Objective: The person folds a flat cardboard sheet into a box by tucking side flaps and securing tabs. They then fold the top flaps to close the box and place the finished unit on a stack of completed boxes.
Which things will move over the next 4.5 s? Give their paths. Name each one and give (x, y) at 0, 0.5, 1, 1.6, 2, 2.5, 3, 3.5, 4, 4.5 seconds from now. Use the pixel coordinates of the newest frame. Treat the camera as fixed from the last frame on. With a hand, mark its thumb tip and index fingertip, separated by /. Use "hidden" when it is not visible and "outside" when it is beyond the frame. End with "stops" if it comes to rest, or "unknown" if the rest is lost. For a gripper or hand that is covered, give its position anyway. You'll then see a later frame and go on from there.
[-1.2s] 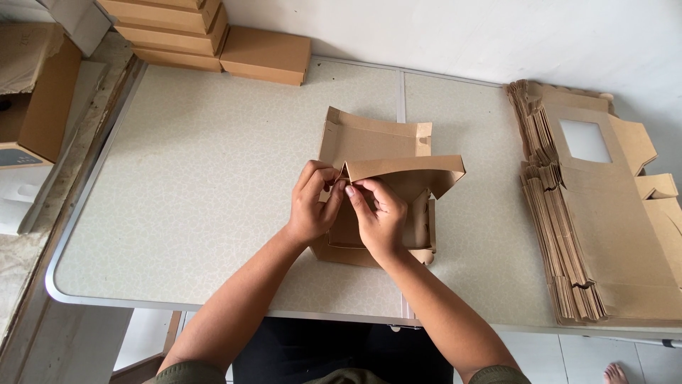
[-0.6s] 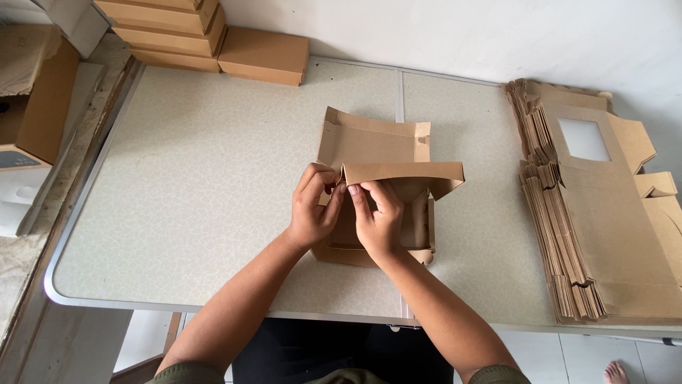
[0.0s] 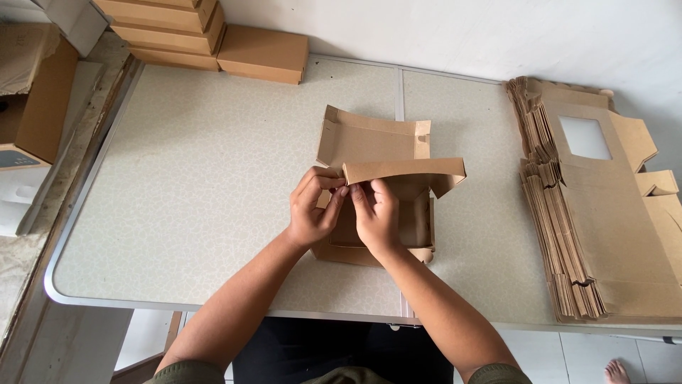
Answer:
brown cardboard box: (391, 205) (388, 205) (383, 204) (381, 188) (383, 186) (384, 186) (381, 184) (383, 186) (378, 185) (377, 188)
left hand: (346, 186)/(344, 184) (334, 177)/(330, 184) (326, 173)/(327, 178) (331, 170)/(326, 162) (352, 213)/(329, 146) (362, 198)/(331, 142) (346, 184)/(334, 148) (343, 187)/(338, 150) (337, 186)/(333, 150) (332, 177)/(331, 156)
right hand: (356, 185)/(354, 182) (349, 189)/(341, 175) (439, 182)/(479, 148) (434, 181)/(435, 158) (441, 174)/(438, 152) (446, 181)/(438, 159) (444, 181)/(434, 158) (447, 184)/(431, 155) (439, 181)/(428, 162) (421, 210)/(425, 163)

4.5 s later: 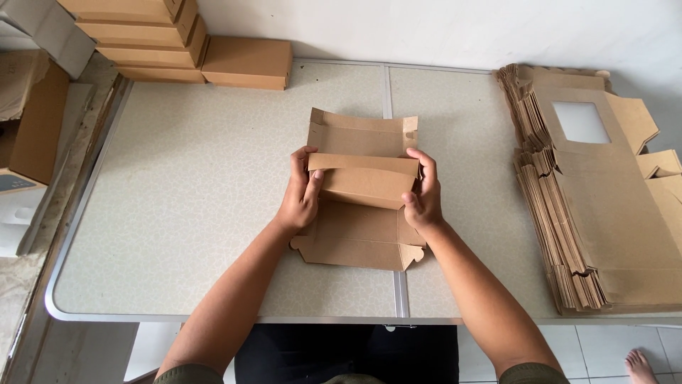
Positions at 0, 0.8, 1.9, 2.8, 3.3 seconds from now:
brown cardboard box: (362, 180) (362, 176) (359, 154) (367, 131) (273, 74)
left hand: (317, 172)/(315, 151) (341, 197)/(317, 159) (330, 177)/(328, 153) (330, 180)/(315, 155) (316, 194)/(307, 178)
right hand: (405, 199)/(409, 152) (385, 196)/(399, 162) (378, 190)/(396, 156) (384, 170)/(412, 139) (298, 103)/(318, 72)

